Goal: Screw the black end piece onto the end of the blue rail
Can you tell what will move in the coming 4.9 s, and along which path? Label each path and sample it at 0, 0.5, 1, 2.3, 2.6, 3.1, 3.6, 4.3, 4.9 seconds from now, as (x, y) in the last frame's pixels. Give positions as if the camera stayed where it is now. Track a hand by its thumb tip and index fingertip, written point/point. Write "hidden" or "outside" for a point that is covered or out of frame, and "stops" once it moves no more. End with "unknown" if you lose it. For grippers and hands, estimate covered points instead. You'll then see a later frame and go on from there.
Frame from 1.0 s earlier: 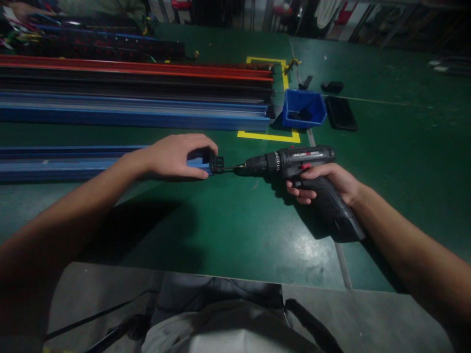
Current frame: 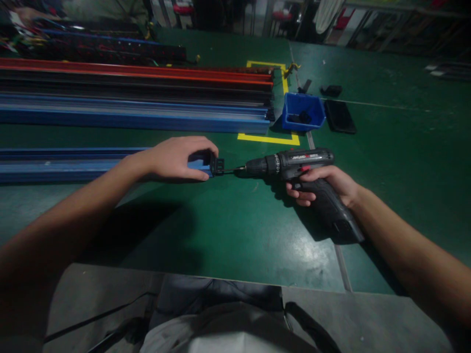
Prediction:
right hand: (301, 180)/(292, 183) (301, 181)/(291, 184) (301, 180)/(291, 183) (300, 180)/(291, 183) (301, 180)/(291, 184) (301, 180)/(291, 185) (303, 180)/(281, 181) (304, 183)/(283, 184) (306, 185)/(282, 191)

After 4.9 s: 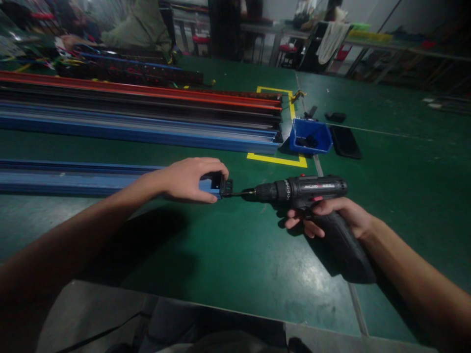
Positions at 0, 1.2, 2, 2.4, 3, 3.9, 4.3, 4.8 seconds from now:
right hand: (316, 212)/(291, 215) (315, 213)/(306, 220) (314, 212)/(303, 218) (314, 211)/(302, 218) (313, 212)/(304, 219) (315, 212)/(302, 218) stops

